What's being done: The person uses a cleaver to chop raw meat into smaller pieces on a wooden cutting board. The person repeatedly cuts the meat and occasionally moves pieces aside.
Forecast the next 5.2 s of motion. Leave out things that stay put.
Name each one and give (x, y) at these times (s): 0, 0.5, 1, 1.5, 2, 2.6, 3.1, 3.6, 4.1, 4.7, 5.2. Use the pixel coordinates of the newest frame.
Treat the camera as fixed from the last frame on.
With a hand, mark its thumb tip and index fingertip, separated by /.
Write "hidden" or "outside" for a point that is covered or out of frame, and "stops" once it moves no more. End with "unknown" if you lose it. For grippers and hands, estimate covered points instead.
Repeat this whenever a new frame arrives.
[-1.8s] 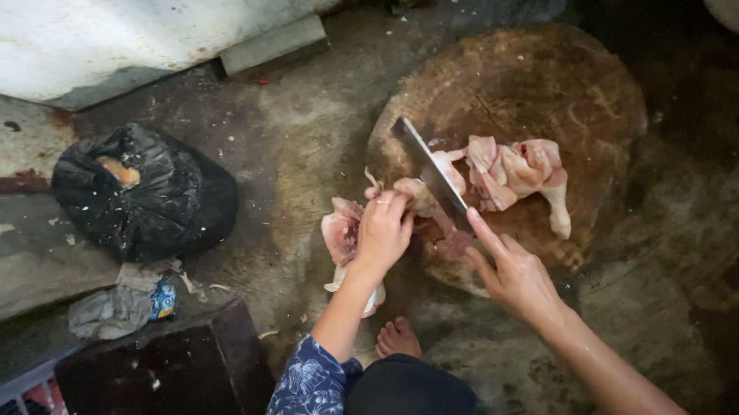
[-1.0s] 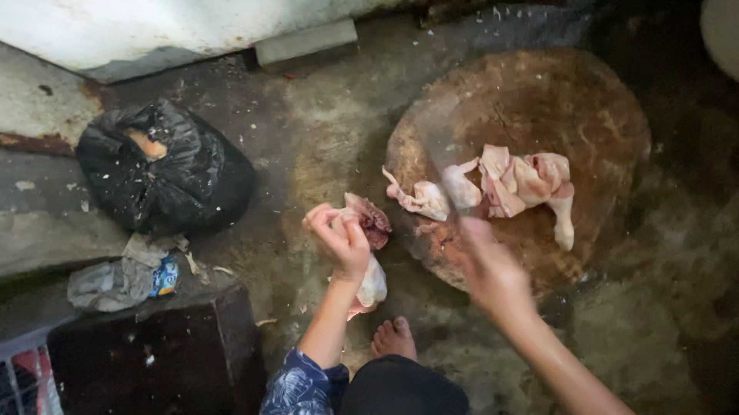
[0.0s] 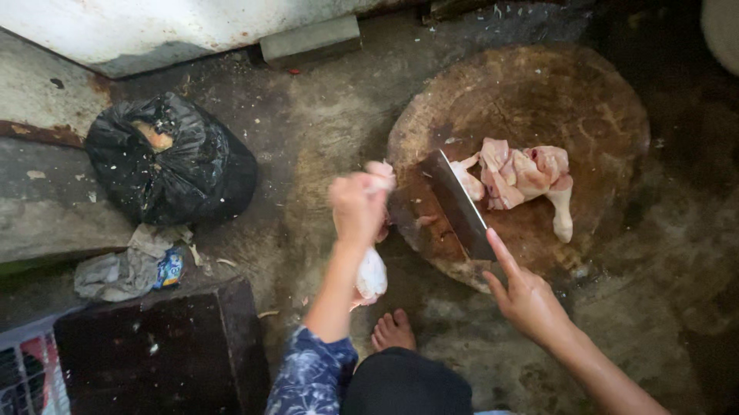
steel cleaver: (457, 205) (614, 141) (595, 147) (490, 185) (466, 182) (514, 138) (662, 118) (453, 134) (442, 155) (568, 110) (585, 117)
raw chicken wing: (468, 181) (490, 176) (463, 173) (435, 170) (427, 175) (433, 174) (456, 150) (431, 182) (429, 187) (485, 177) (468, 159)
left hand: (381, 193)/(372, 186) (472, 182)/(473, 155) (454, 177)/(452, 160) (422, 173)/(419, 176) (419, 190)/(405, 169) (418, 186)/(406, 167) (450, 161)/(439, 151) (419, 184)/(407, 188) (418, 192)/(407, 194) (469, 181)/(470, 162) (420, 188)/(416, 176)
right hand: (489, 282)/(498, 230) (596, 245)/(650, 198) (585, 258)/(633, 209) (511, 280)/(528, 232) (494, 270)/(500, 221) (520, 228)/(548, 179) (624, 228)/(690, 180) (472, 219)/(482, 174) (472, 236)/(477, 189) (554, 212)/(596, 164) (589, 205)/(600, 167)

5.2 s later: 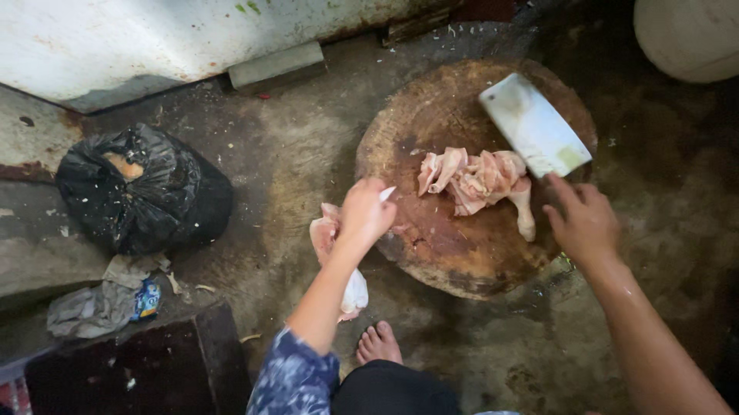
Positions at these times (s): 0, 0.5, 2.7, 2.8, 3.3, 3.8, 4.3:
steel cleaver: (535, 127) (530, 125) (530, 125) (530, 125) (536, 121) (539, 121) (471, 178)
raw chicken wing: (434, 172) (436, 169) (440, 137) stops
raw chicken piece with skin: (326, 232) (326, 232) (326, 232) (326, 232) (340, 230) (331, 233) (381, 173)
left hand: (390, 202)/(386, 191) (439, 189)/(433, 174) (344, 205)/(316, 182) (331, 217)/(301, 196) (349, 240)/(308, 218) (324, 234)/(313, 211) (384, 190)/(355, 160)
right hand: (548, 207)/(553, 171) (483, 278)/(469, 265) outside outside (575, 245)/(587, 209) (559, 232)/(578, 210) (508, 246)/(523, 224)

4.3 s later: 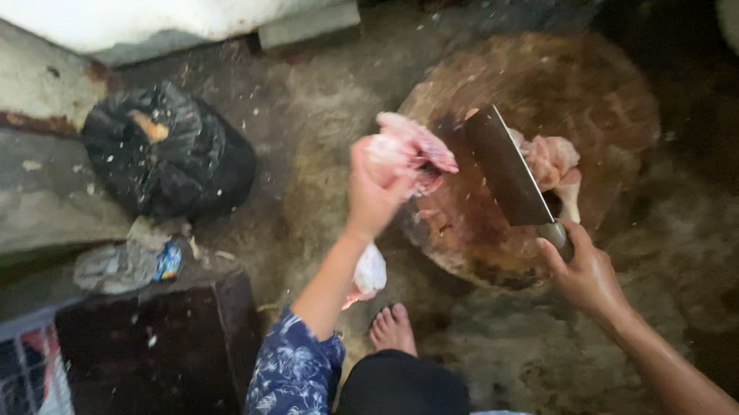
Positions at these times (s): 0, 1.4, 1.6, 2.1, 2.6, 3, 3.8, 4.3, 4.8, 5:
steel cleaver: (508, 167) (466, 176) (457, 161) (452, 168) (435, 165) (431, 154) (494, 195) (476, 193) (508, 178) (546, 166)
raw chicken piece with skin: (410, 153) (427, 180) (426, 182) (415, 181) (413, 180) (419, 183) (359, 161) (423, 187) (424, 185) (431, 182)
left hand: (411, 172)/(384, 137) (434, 198)/(418, 156) (433, 201)/(421, 158) (423, 195)/(406, 164) (396, 186)/(371, 166) (423, 200)/(409, 166) (365, 172)/(341, 148) (430, 212)/(403, 182) (434, 201)/(409, 168) (441, 210)/(429, 166)
right hand: (538, 243)/(556, 220) (498, 270)/(511, 233) (493, 261)/(508, 226) (481, 254)/(499, 222) (457, 244)/(477, 214) (450, 241)/(472, 210) (519, 275)/(540, 241) (501, 285)/(522, 247) (527, 279)/(553, 244) (553, 270)/(585, 241)

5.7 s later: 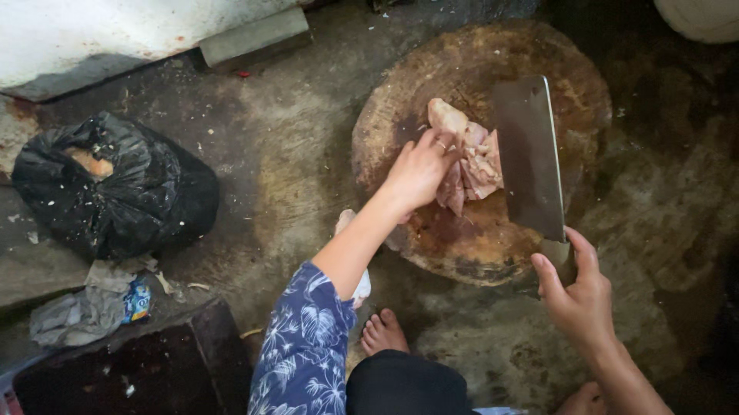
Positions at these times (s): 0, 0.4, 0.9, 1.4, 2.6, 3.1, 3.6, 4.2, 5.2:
steel cleaver: (529, 159) (470, 167) (461, 130) (432, 193) (420, 178) (461, 154) (425, 173) (408, 177) (398, 160)
bony red chicken chunk: (450, 182) (425, 187) (421, 189) (418, 194) (419, 180) (402, 181) (405, 194) (397, 195) (384, 179)
left hand: (434, 174)/(454, 151) (413, 209)/(392, 196) (395, 206)/(384, 188) (414, 201)/(399, 173) (411, 212)/(402, 179) (409, 182)/(395, 167) (408, 208)/(397, 182) (382, 209)/(369, 194) (384, 188)/(374, 166)
right hand: (537, 261)/(562, 231) (495, 267)/(515, 231) (491, 250)/(518, 214) (460, 258)/(476, 228) (454, 250)/(470, 219) (489, 230)/(510, 195) (463, 261)/(481, 224) (443, 248)/(458, 218) (436, 232)/(450, 201)

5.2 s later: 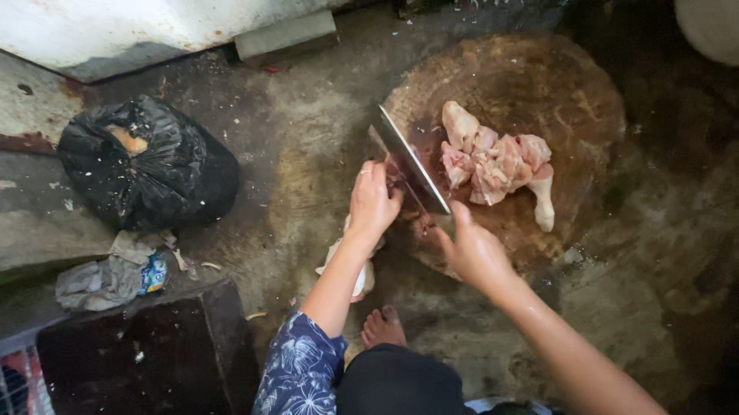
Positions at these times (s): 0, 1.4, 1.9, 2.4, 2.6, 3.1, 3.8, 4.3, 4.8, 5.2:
steel cleaver: (410, 161) (430, 183) (493, 145) (477, 164) (472, 159) (440, 208) (428, 203) (441, 196) (548, 111) (466, 180)
raw chicken piece with skin: hidden hidden (361, 223) (349, 220) (404, 206) (415, 189) (410, 191) (394, 200) (377, 201) (339, 216)
bony red chicken chunk: (395, 179) (394, 200) (446, 129) stops
left hand: (394, 188)/(386, 166) (404, 206)/(390, 197) (364, 213)/(332, 193) (347, 221)/(342, 199) (392, 211)/(389, 186) (426, 220)/(406, 186) (415, 212)/(401, 187) (402, 210)/(391, 192) (389, 208)/(374, 184) (342, 217)/(322, 205)
right hand: (441, 234)/(457, 205) (462, 252)/(479, 215) (514, 227)/(539, 187) (495, 241)/(513, 205) (498, 240)/(515, 203) (486, 280)/(489, 236) (456, 260)/(463, 222) (487, 265)/(496, 225) (552, 226)/(585, 193) (504, 261)/(521, 227)

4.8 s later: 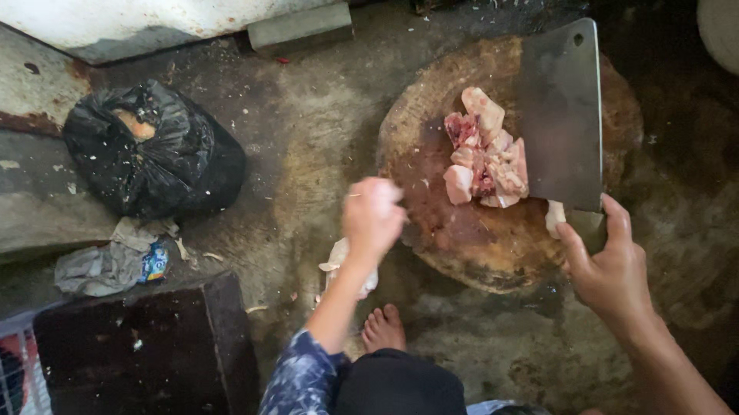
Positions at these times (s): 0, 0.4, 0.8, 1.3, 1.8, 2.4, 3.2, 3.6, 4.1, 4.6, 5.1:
steel cleaver: (562, 115) (474, 182) (511, 162) (522, 149) (503, 159) (453, 194) (439, 191) (440, 135) (439, 157) (425, 180) (457, 111)
raw chicken piece with skin: (383, 198) (342, 212) stops
raw chicken breast with wing: (345, 266) (345, 266) (354, 268) (400, 215) (440, 183) (415, 189) (408, 191) (415, 185) (404, 186) (423, 179) (417, 172)
left hand: (395, 206)/(381, 181) (346, 213)/(327, 200) (363, 268)/(345, 233) (365, 215)/(356, 193) (424, 200)/(417, 167) (403, 183)/(405, 186) (402, 205)/(402, 197) (391, 202)/(379, 201) (383, 196)/(378, 193) (379, 203)/(374, 199) (379, 202)/(374, 197)
right hand: (561, 231)/(596, 200) (509, 265)/(527, 231) (540, 249)/(567, 213) (541, 237)/(568, 203) (523, 265)/(548, 227) (481, 286)/(495, 242) (458, 264)/(473, 223) (473, 240)/(494, 200) (467, 237)/(482, 198) (458, 257)/(474, 217) (478, 234)/(512, 203)

